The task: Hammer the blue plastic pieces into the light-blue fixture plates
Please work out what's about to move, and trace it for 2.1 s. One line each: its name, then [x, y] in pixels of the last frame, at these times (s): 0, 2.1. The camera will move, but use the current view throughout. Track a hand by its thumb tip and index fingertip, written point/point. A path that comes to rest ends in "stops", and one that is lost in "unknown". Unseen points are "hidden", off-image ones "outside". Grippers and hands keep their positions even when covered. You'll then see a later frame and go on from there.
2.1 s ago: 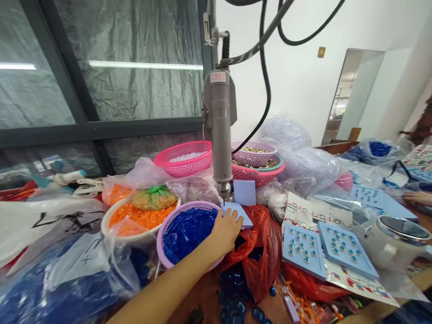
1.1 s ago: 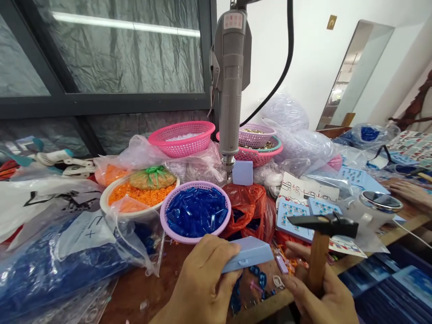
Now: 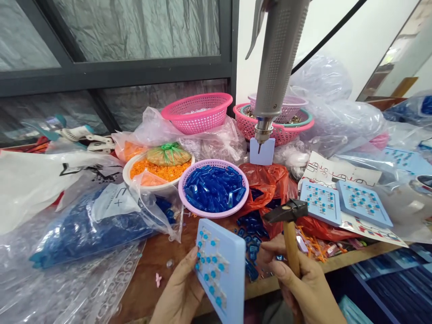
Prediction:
light-blue fixture plate: [220, 268] [219, 255]
left hand: [202, 247]/[205, 241] [253, 254]/[265, 247]

